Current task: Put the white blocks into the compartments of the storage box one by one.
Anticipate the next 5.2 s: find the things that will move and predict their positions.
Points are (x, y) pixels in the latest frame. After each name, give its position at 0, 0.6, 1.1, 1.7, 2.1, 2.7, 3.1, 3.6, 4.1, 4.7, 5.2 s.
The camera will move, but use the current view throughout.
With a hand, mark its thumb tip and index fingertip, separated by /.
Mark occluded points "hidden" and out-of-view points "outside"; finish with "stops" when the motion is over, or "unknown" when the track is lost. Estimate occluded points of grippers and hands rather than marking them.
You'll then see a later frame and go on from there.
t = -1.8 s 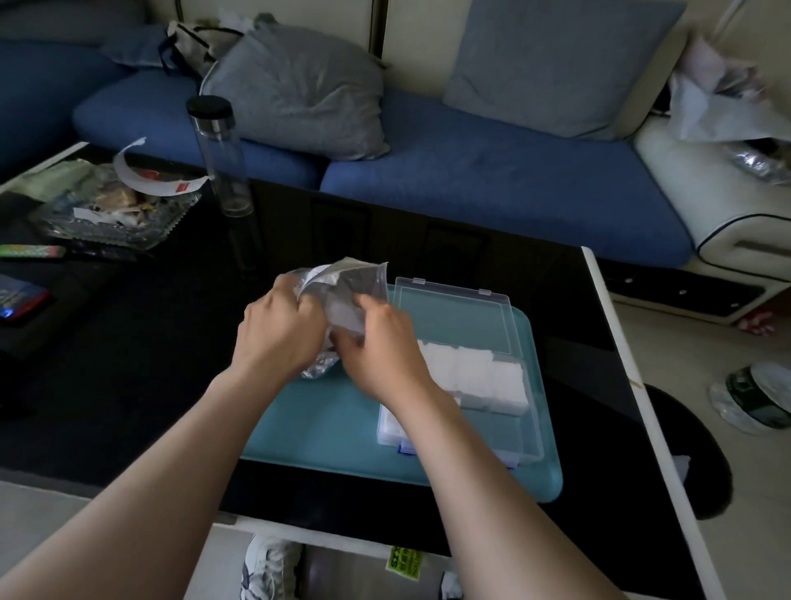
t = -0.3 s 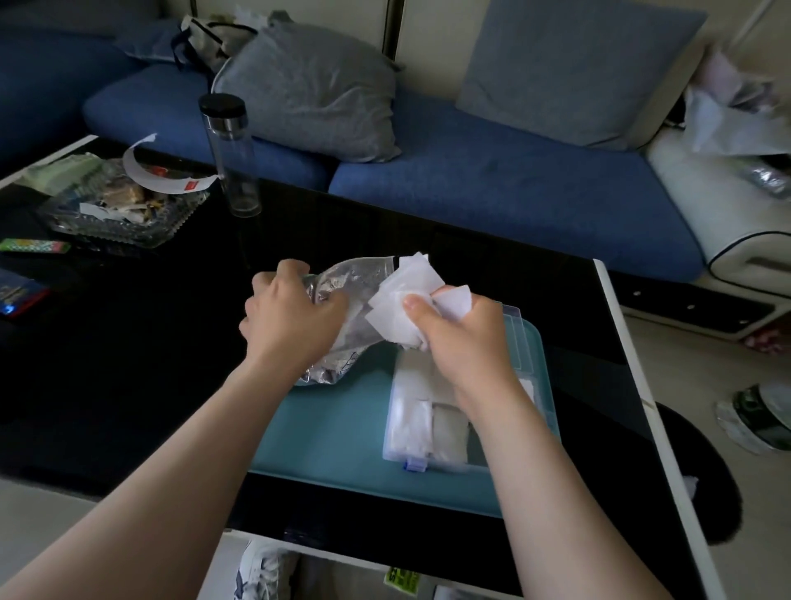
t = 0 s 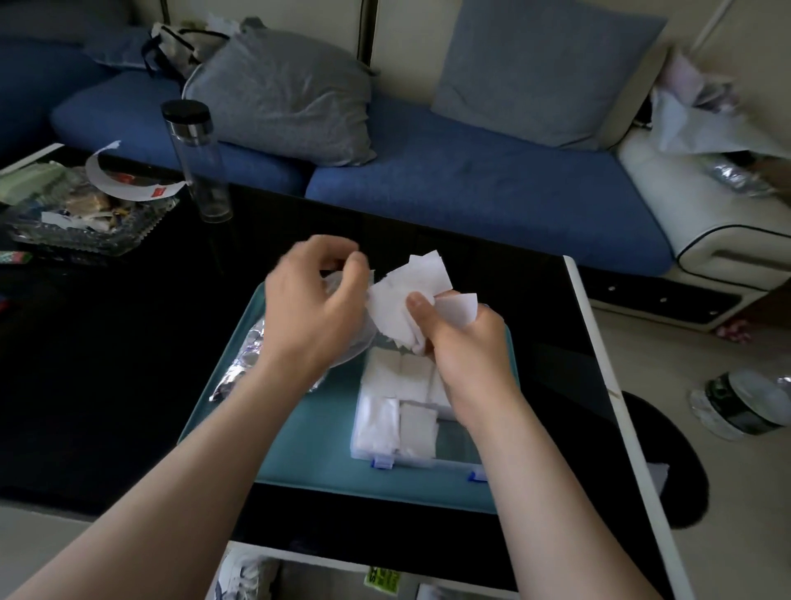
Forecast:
small bunch of white pads: (410, 299) (437, 302) (452, 310) (448, 314) (440, 326) (446, 326) (432, 321) (437, 324) (432, 329) (441, 314) (436, 327)
left hand: (358, 258)/(360, 254) (441, 290)/(427, 285) (441, 299)/(454, 303) (437, 337)/(454, 311) (435, 343)/(442, 300) (427, 333)/(457, 317) (408, 346)/(432, 307) (411, 341)/(445, 308) (404, 336)/(436, 320) (427, 335)/(450, 304) (422, 339)/(454, 323)
right hand: (413, 297)/(415, 308) (481, 298)/(457, 315) (426, 357)/(453, 318) (427, 346)/(490, 267) (492, 296)/(489, 285) (444, 322)/(471, 317) (501, 289)/(501, 282) (468, 305)/(465, 289) (516, 289)/(498, 292) (449, 316)/(467, 309) (440, 329)/(450, 305)

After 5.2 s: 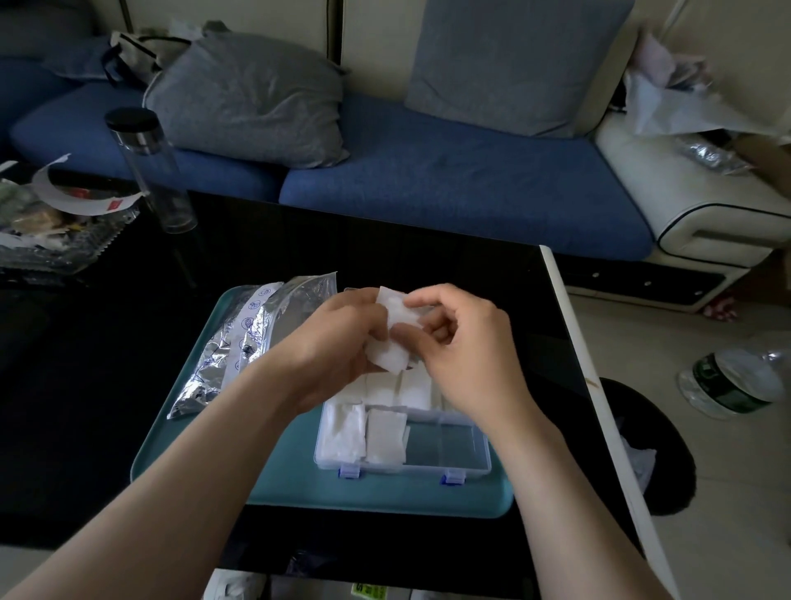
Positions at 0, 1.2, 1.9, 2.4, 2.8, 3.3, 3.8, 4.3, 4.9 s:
small bunch of white pads: (393, 328) (394, 325) (388, 329) (391, 328) (388, 336) (383, 323) (381, 325) (383, 337) (413, 422)
left hand: (379, 342)/(414, 322) (376, 336)/(408, 310) (411, 369)/(407, 358) (402, 375)/(412, 361) (414, 356)/(419, 357) (420, 357)/(421, 353) (415, 371)/(419, 370) (398, 391)/(384, 343) (363, 410)/(363, 395)
right hand: (396, 330)/(406, 304) (422, 309)/(422, 295) (394, 318)/(395, 298) (399, 311)/(400, 293) (414, 295)/(399, 283) (359, 383)/(381, 283) (364, 388)/(370, 293) (394, 338)/(393, 345) (428, 420)/(437, 430)

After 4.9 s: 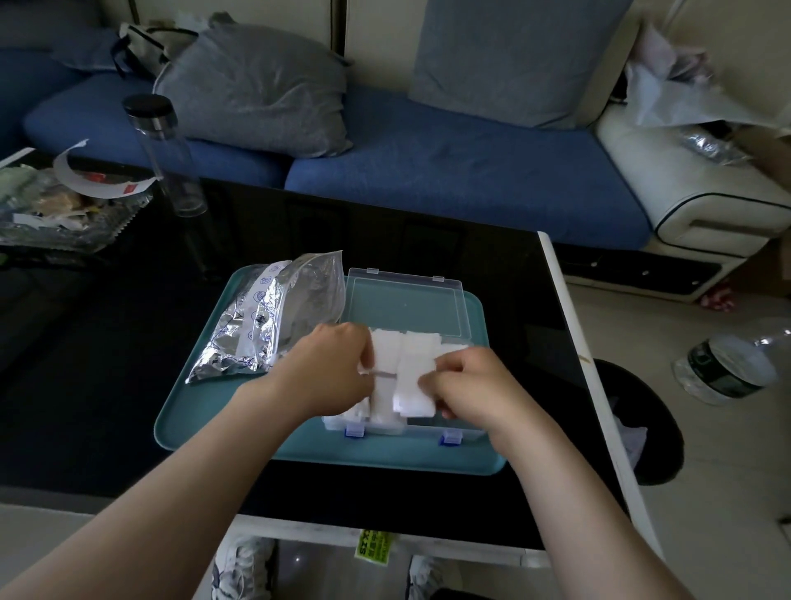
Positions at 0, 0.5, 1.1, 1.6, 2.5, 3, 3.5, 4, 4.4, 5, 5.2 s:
silver foil bag: (271, 314) (271, 314) (271, 314) (271, 314) (271, 314) (271, 314) (282, 299) (264, 304) (276, 282) (293, 299) (283, 275)
small bunch of white pads: (414, 386) (386, 401) (376, 404) (375, 405) (362, 410) (362, 412) (363, 408) (364, 405) stops
left hand: (368, 375)/(368, 361) (363, 395)/(346, 387) (332, 362)/(385, 345) (373, 366)/(383, 348) (314, 357)/(333, 350) (313, 368)/(328, 373) (299, 292)/(239, 289) (232, 328)/(231, 332) (219, 293)/(236, 313) (241, 279)/(271, 304) (211, 248)/(228, 258)
right hand: (428, 385)/(437, 393) (407, 396)/(415, 413) (394, 390)/(404, 403) (394, 389)/(408, 396) (384, 403)/(373, 396) (396, 411)/(384, 414) (370, 326)/(352, 310) (289, 320)/(301, 332) (313, 287)/(334, 318) (321, 264)/(321, 260) (345, 276)/(336, 256)

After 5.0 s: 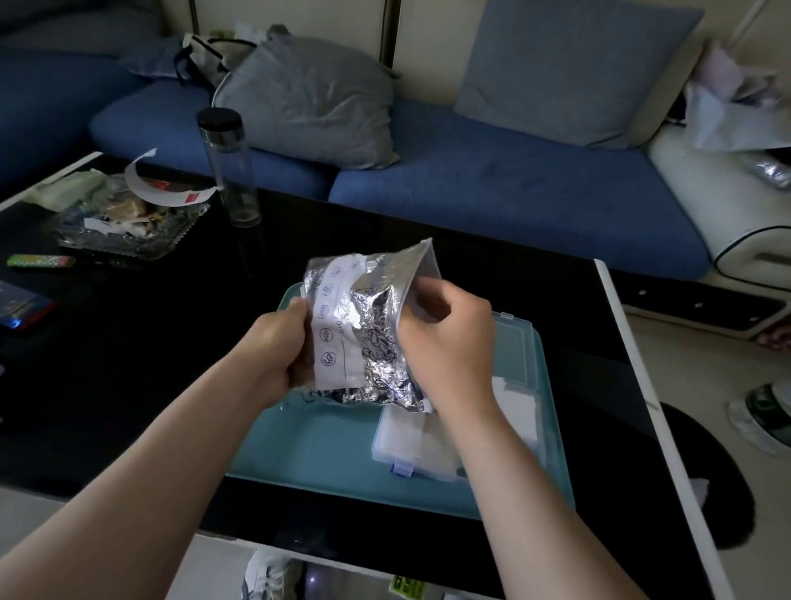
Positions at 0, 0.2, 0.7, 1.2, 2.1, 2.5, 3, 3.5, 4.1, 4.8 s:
silver foil bag: (361, 328) (353, 302) (335, 311) (352, 334) (310, 361) (309, 365) (296, 371) (307, 354) (312, 349) (315, 330)
large bunch of white pads: hidden hidden hidden hidden (344, 340) (332, 341) (312, 342) (348, 317) (357, 319) (356, 315)
left hand: (304, 300)/(331, 328) (280, 270)/(295, 280) (254, 247)/(261, 265) (358, 297)/(334, 317) (289, 330)/(304, 303) (289, 347)/(308, 323) (288, 307)/(303, 330) (329, 262)/(323, 307) (326, 283)/(297, 275) (316, 341)/(316, 324)
right hand: (396, 295)/(395, 290) (414, 307)/(407, 285) (402, 340)/(377, 332) (367, 327)/(366, 330) (335, 359)/(355, 325) (316, 364)/(322, 316) (328, 355)/(298, 336) (371, 323)/(341, 297) (362, 323)/(358, 300) (367, 306)/(366, 286)

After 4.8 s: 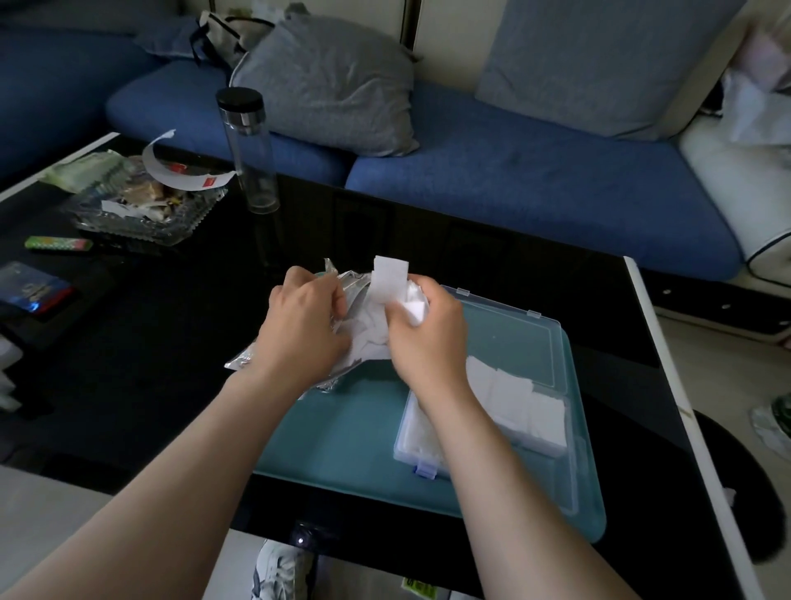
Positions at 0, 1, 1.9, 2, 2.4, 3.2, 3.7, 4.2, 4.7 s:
large bunch of white pads: (381, 309) (528, 344) (494, 327) (481, 322) (509, 331) (501, 362) (498, 366) (500, 356) (499, 358)
neat stack of white pads: hidden hidden (543, 370) (571, 361) (559, 323) (541, 375) (532, 371) (558, 368) (550, 372)
left hand: (339, 335)/(339, 317) (547, 316)/(532, 338) (512, 316)/(493, 318) (502, 312)/(479, 311) (539, 344)/(531, 332) (510, 372)/(527, 365) (496, 371)/(516, 372) (512, 331)/(518, 351) (507, 317)/(526, 349)
right hand: (392, 301)/(392, 279) (546, 338)/(540, 311) (542, 369)/(557, 341) (568, 357)/(575, 341) (563, 330)/(585, 302) (543, 367)/(543, 321) (517, 383)/(515, 334) (537, 372)/(539, 362) (526, 384)/(541, 325)

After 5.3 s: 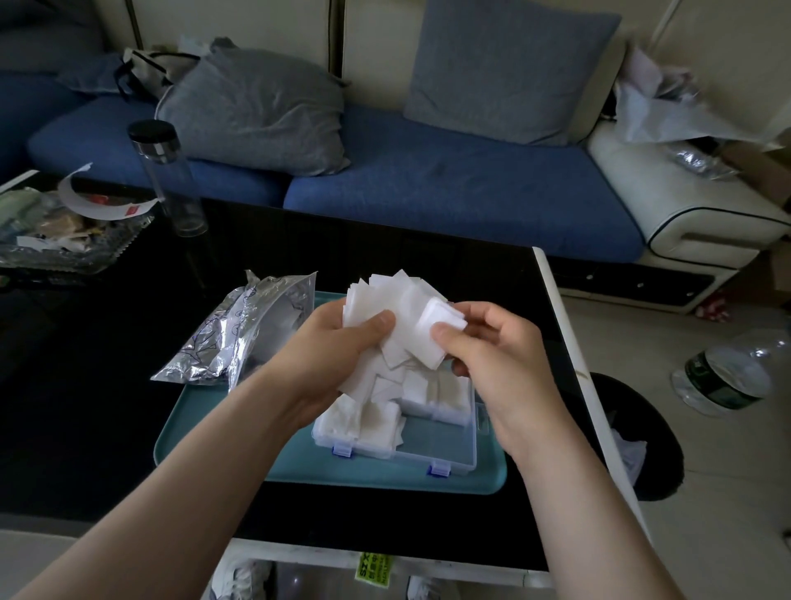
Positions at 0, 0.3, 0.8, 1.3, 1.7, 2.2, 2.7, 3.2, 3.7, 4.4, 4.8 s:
large bunch of white pads: (386, 324) (389, 326) (379, 330) (378, 337) (375, 338) (376, 341) (377, 332) (387, 328) (389, 318) (341, 331) (345, 344)
neat stack of white pads: (435, 330) (429, 327) (413, 327) (407, 335) (421, 344) (403, 351) (414, 335) (465, 315) (429, 331) (396, 414) (381, 420)
left hand: (387, 316)/(397, 322) (396, 321)/(411, 321) (383, 316)/(396, 325) (382, 319)/(395, 335) (387, 324)/(396, 342) (378, 314)/(392, 337) (395, 318)/(403, 331) (381, 326)/(380, 324) (393, 318)/(402, 317) (331, 328)/(326, 325) (336, 344)/(322, 337)
right hand: (436, 327)/(444, 309) (426, 325)/(438, 297) (414, 332)/(426, 302) (408, 341)/(417, 318) (416, 338)/(420, 299) (398, 360)/(400, 323) (409, 346)/(414, 330) (467, 308)/(464, 283) (420, 323)/(431, 307) (401, 407)/(416, 418) (382, 413)/(396, 425)

